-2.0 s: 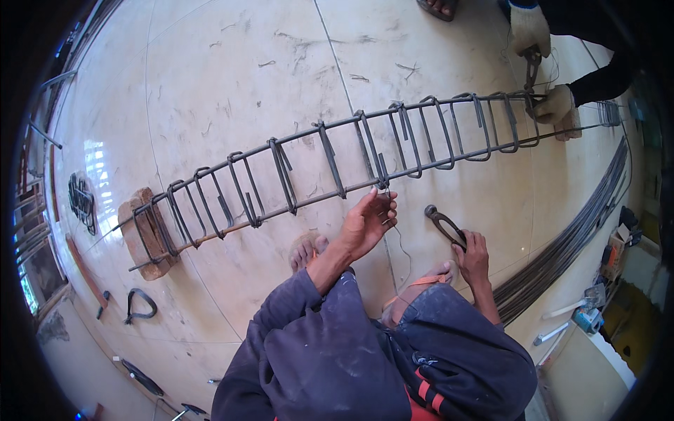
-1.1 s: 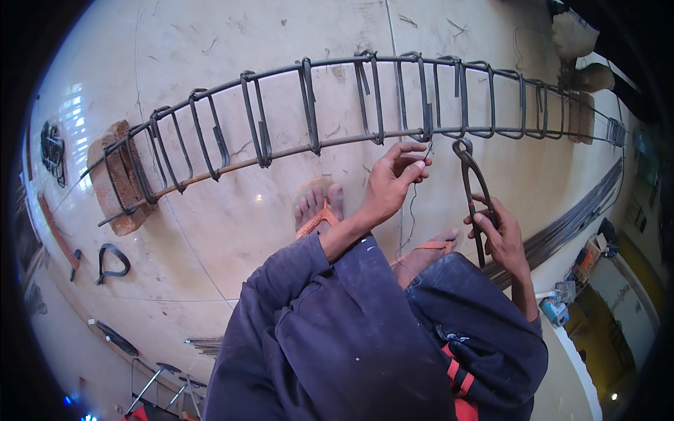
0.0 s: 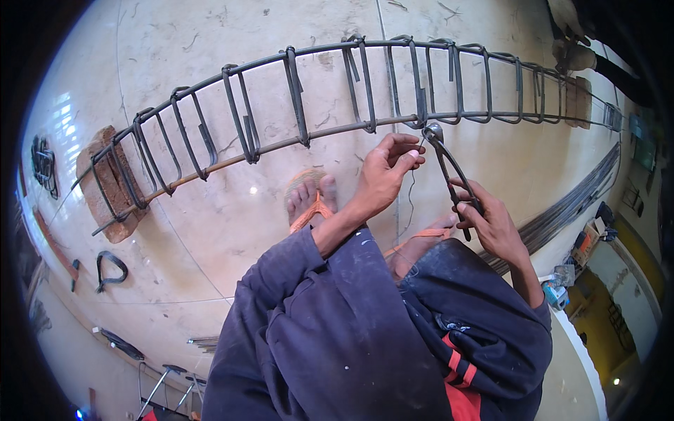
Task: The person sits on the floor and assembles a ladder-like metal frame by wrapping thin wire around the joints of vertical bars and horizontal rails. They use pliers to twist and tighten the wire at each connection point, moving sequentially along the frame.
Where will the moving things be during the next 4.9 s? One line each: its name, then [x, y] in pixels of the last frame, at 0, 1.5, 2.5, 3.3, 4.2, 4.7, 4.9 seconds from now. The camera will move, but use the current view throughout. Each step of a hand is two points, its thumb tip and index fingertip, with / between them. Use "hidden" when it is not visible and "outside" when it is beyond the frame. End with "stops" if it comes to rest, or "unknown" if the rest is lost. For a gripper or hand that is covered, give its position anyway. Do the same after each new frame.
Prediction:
long metal pincer pliers: [452, 172] [405, 173] [378, 176] [388, 207] [473, 192] [449, 181] [445, 176]
thin tie wire: [411, 187] [425, 170] [425, 170] [425, 170] [424, 201] [434, 200] [434, 200]
left hand: [414, 151]/[415, 141] [341, 123]/[351, 121] [336, 126]/[345, 123] [341, 151]/[349, 148] [393, 123]/[406, 136] [397, 127]/[410, 135] [393, 144]/[399, 141]
right hand: [462, 203]/[454, 181] [437, 218]/[430, 212] [388, 212]/[386, 201] [413, 242]/[406, 237] [481, 223]/[477, 217] [459, 208]/[461, 197] [454, 202]/[458, 191]

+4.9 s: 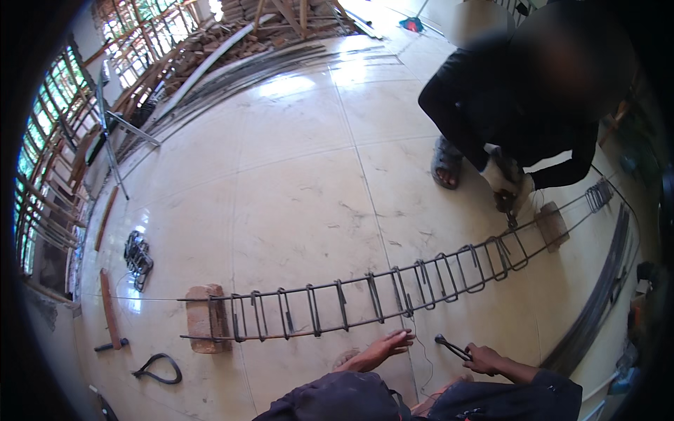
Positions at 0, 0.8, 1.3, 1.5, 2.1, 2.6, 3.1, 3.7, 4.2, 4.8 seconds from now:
long metal pincer pliers: [455, 349] [461, 335] [447, 334] [446, 336] [436, 339] [430, 345] [426, 348] [466, 280] [469, 261] [441, 314]
thin tie wire: [423, 349] [413, 352] [396, 357] [396, 359] [397, 362] [399, 361] [407, 341] stops
left hand: [403, 331]/[411, 331] [411, 325]/[414, 323] [419, 325]/[424, 329] [422, 327]/[425, 329] [418, 332]/[419, 331] [412, 335]/[414, 331] [411, 307]/[405, 296] [393, 323]/[395, 302] [405, 322]/[400, 313] [410, 318]/[401, 314]
right hand: [465, 365]/[469, 357] [469, 355]/[459, 333] [468, 353]/[449, 334] [465, 355]/[448, 334] [443, 358]/[442, 338] [431, 358]/[426, 347] [428, 362]/[426, 348] [465, 312]/[465, 290] [462, 292]/[465, 274] [457, 323]/[456, 310]

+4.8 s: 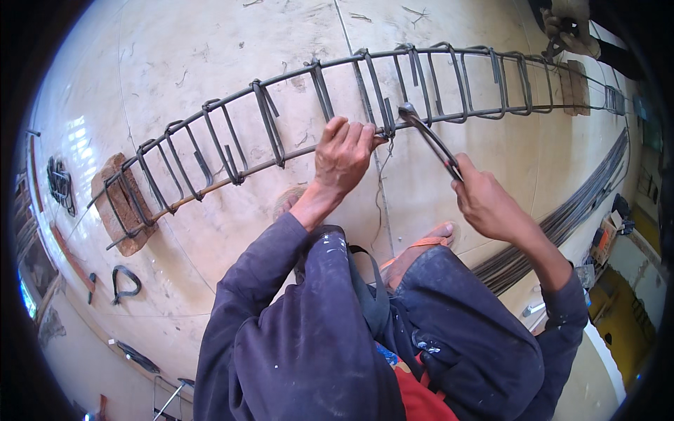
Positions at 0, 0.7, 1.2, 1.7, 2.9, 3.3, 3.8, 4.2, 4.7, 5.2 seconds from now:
long metal pincer pliers: [435, 141] [473, 110] [431, 150] [468, 157] [414, 183] [402, 184] [402, 182] [399, 179] [386, 188] [393, 189]
thin tie wire: [378, 193] [378, 193] [378, 193] [378, 193] [377, 196] [375, 189] [382, 189] [380, 188] [361, 195] [372, 185]
left hand: [380, 137]/[367, 129] [378, 138]/[366, 130] [374, 135]/[365, 127] [372, 136]/[362, 127] [374, 139]/[365, 130] [370, 136]/[364, 127] [371, 137]/[362, 126] [370, 134]/[361, 125] [369, 137]/[361, 125] [389, 182]/[375, 164]
right hand: [463, 164]/[460, 139] [474, 160]/[467, 139] [456, 180]/[452, 165] [468, 191]/[459, 174] [428, 221]/[426, 185] [410, 220]/[412, 195] [411, 221]/[414, 188] [405, 210]/[402, 190] [382, 212]/[366, 207] [401, 217]/[380, 226]

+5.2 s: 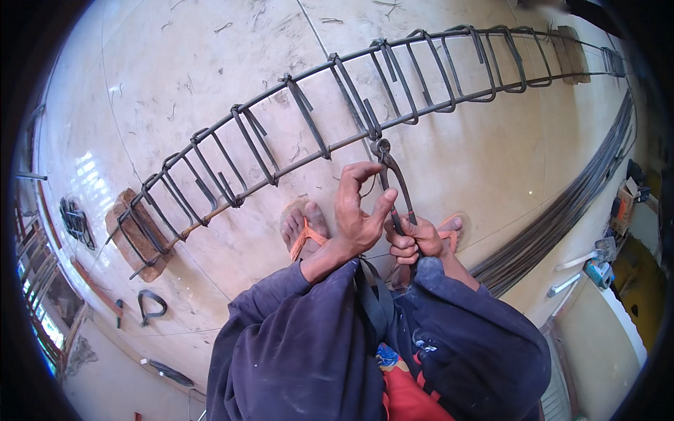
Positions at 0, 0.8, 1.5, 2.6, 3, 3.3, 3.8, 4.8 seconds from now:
thin tie wire: [368, 192] [380, 219] [389, 240] [362, 222] [369, 236] [375, 235] stops
left hand: [387, 184]/[372, 168] [410, 152]/[395, 166] [401, 148]/[395, 168] [403, 147]/[408, 163] [419, 156]/[397, 170] [421, 157]/[398, 168] [417, 152]/[402, 163] [414, 148]/[400, 162]
right hand: [405, 217]/[385, 228] [403, 230]/[417, 212] [394, 215]/[396, 196] [411, 211]/[390, 237] [402, 213]/[377, 231] [399, 230]/[407, 204] [394, 222]/[414, 195] [396, 217]/[412, 190]

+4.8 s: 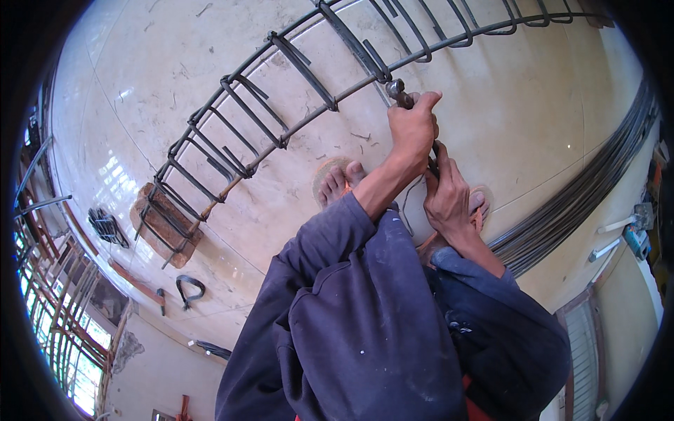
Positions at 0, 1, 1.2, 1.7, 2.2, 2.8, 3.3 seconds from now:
long metal pincer pliers: [421, 137] [429, 153] [427, 152] [427, 152] [427, 152] [427, 152] [413, 138]
thin tie wire: [406, 195] [471, 172] [472, 173] [471, 173] [470, 173] [471, 172] [439, 201]
left hand: [435, 93]/[421, 109] [439, 95]/[416, 117] [438, 95]/[416, 117] [433, 93]/[414, 119] [432, 92]/[413, 119] [428, 94]/[418, 117] [384, 125]/[367, 114]
right hand: [426, 171]/[440, 140] [455, 165]/[426, 178] [455, 171]/[431, 178] [450, 174]/[429, 177] [449, 174]/[429, 175] [451, 169]/[429, 171] [460, 164]/[460, 155]

